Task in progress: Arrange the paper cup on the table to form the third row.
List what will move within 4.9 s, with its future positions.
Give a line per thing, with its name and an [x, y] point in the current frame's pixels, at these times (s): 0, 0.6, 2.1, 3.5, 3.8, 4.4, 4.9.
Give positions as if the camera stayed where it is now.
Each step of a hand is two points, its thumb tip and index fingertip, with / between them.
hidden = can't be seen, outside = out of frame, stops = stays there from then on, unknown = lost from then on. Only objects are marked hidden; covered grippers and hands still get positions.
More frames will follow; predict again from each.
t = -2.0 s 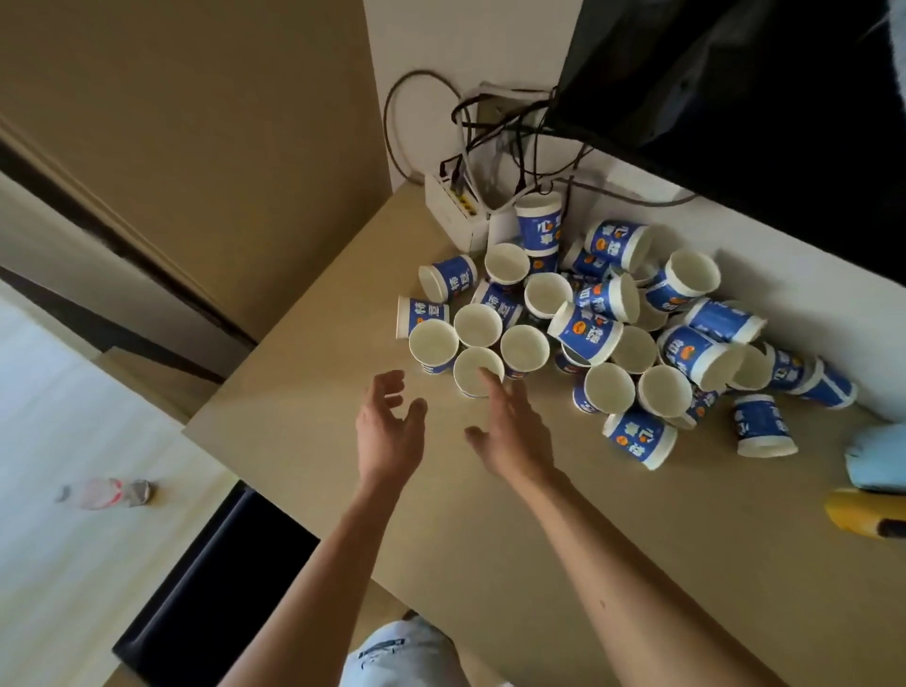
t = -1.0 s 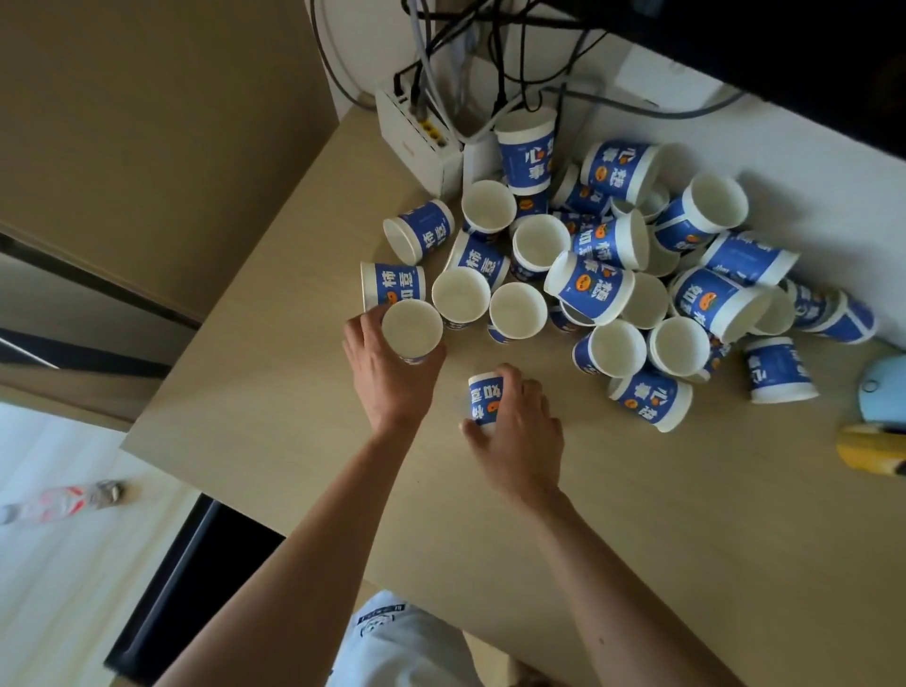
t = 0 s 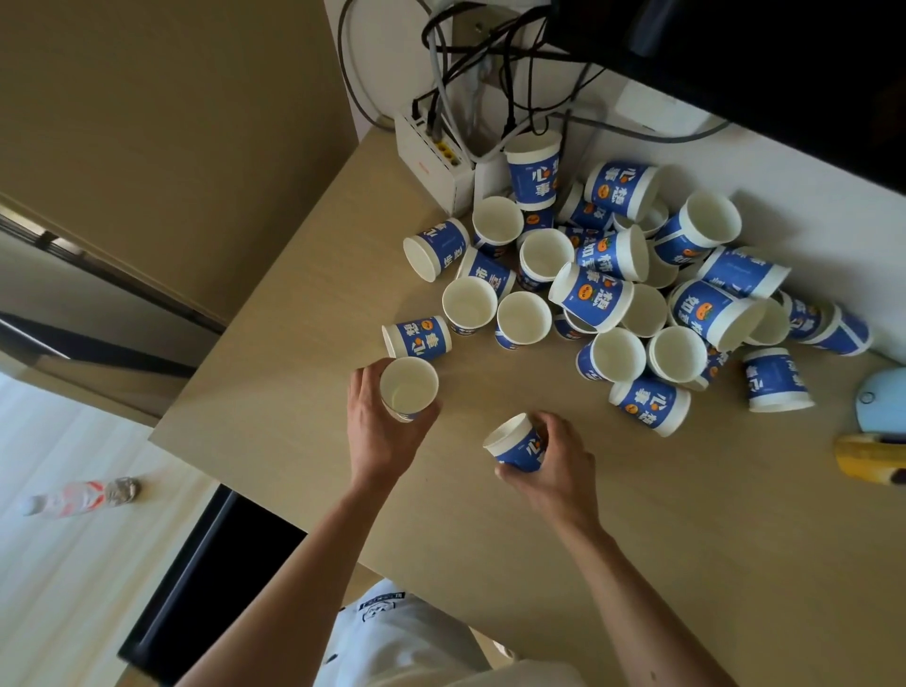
blue and white paper cup: [518, 443] [564, 462] outside outside outside outside outside
blue and white paper cup: [408, 388] [448, 433] outside outside outside outside outside
left hand: [437, 403]/[396, 364] [476, 455]/[437, 399] outside outside outside outside outside
right hand: [496, 469]/[526, 422] [536, 485]/[580, 449] outside outside outside outside outside

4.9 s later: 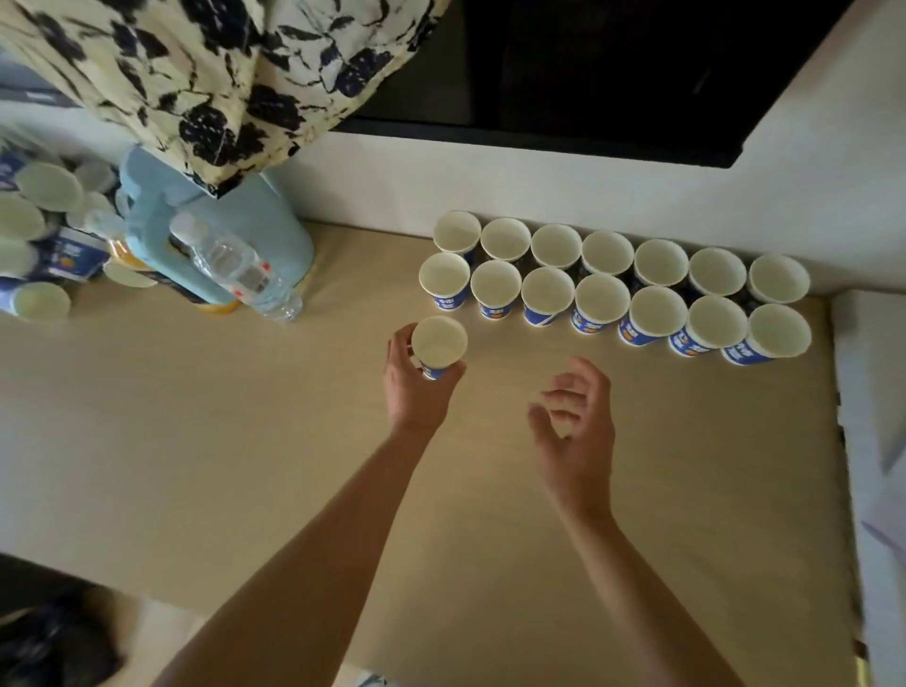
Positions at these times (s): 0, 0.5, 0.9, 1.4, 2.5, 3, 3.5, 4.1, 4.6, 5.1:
blue and white paper cup: [439, 346] [439, 325] stops
left hand: [461, 365]/[422, 330] [456, 347]/[423, 312] [459, 349]/[412, 309] [402, 430]/[356, 401] outside outside outside outside outside outside
right hand: [532, 406]/[567, 363] [531, 407]/[562, 365] [532, 410]/[565, 368] [463, 450]/[490, 396] outside outside outside outside outside outside

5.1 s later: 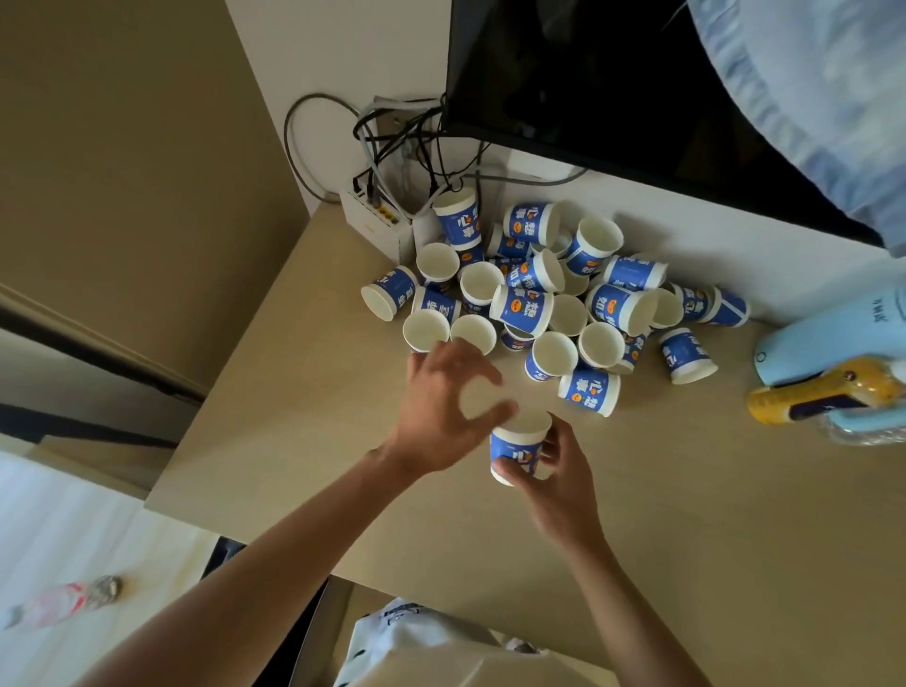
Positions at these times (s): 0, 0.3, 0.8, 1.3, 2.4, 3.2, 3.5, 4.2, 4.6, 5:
blue and white paper cup: [518, 446] [553, 473] [567, 495] [637, 515] outside outside outside outside stops
blue and white paper cup: [426, 331] [425, 335] [411, 351] [487, 423] outside outside outside outside outside outside
left hand: [512, 403]/[497, 383] [442, 369]/[398, 315] [430, 373]/[390, 340] [509, 453]/[475, 401] outside outside outside outside outside outside
right hand: [498, 466]/[525, 420] [527, 495]/[562, 457] [542, 521]/[577, 476] [609, 535]/[640, 495] outside outside outside outside outside outside

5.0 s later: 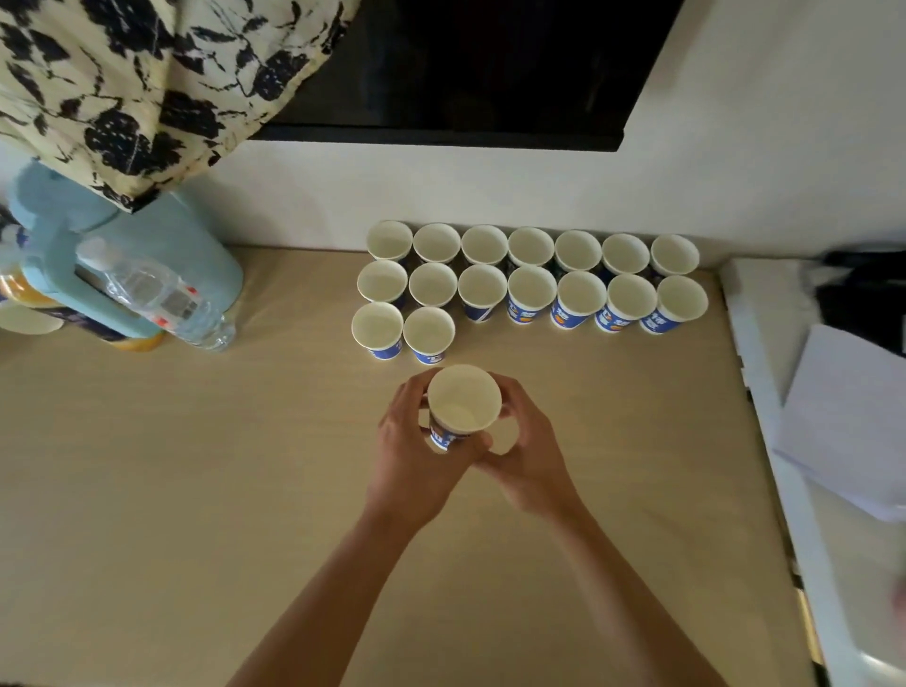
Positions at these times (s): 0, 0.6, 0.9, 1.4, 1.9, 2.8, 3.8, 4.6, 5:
blue and white paper cup: [462, 405] [486, 339] [482, 335] stops
left hand: [486, 440]/[451, 375] [436, 448]/[396, 402] [422, 444]/[386, 400] [301, 442]/[261, 409] outside outside outside outside outside
right hand: [457, 443]/[473, 381] [468, 362]/[499, 333] [463, 355]/[495, 326] [422, 413]/[458, 371] outside/[36, 479] outside outside outside outside

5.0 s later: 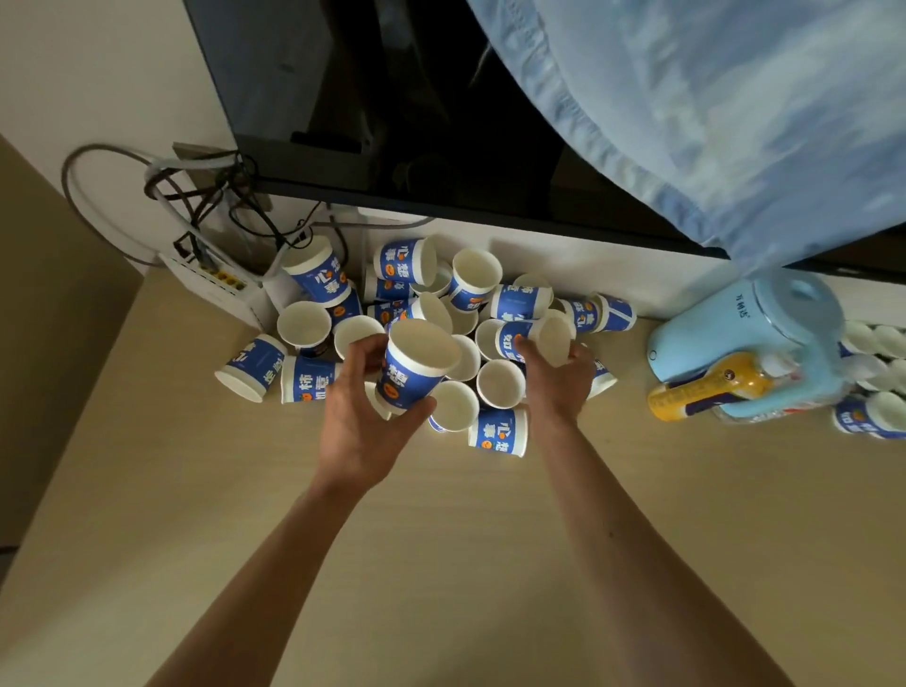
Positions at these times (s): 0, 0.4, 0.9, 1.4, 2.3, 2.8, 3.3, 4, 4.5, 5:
blue and white paper cup: [415, 364] [579, 403] outside outside outside outside outside outside outside outside
blue and white paper cup: [537, 339] [711, 447] outside outside outside outside outside outside stops
left hand: [432, 404]/[395, 343] [607, 455]/[566, 393] outside outside outside outside outside outside outside outside
right hand: [514, 334]/[555, 339] [682, 442]/[741, 437] outside outside outside outside outside outside outside outside

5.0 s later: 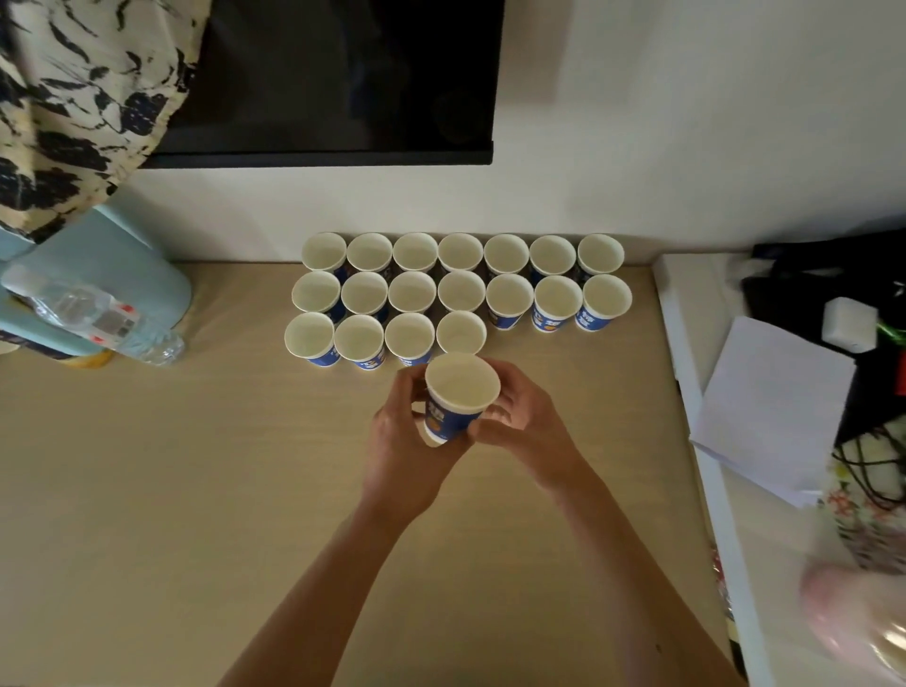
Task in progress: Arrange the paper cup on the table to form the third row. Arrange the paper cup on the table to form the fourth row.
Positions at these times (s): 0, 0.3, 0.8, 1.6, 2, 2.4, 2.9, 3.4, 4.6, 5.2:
blue and white paper cup: [459, 395] [517, 360] [511, 344] [503, 346] [503, 346] hidden hidden hidden hidden hidden
left hand: [482, 429]/[441, 372] [493, 435]/[457, 367] [457, 444]/[432, 394] [238, 470]/[203, 442] outside outside outside outside outside outside
right hand: [468, 422]/[471, 366] [499, 383]/[524, 344] [491, 363]/[520, 330] [325, 426]/[365, 371] outside outside outside outside outside outside

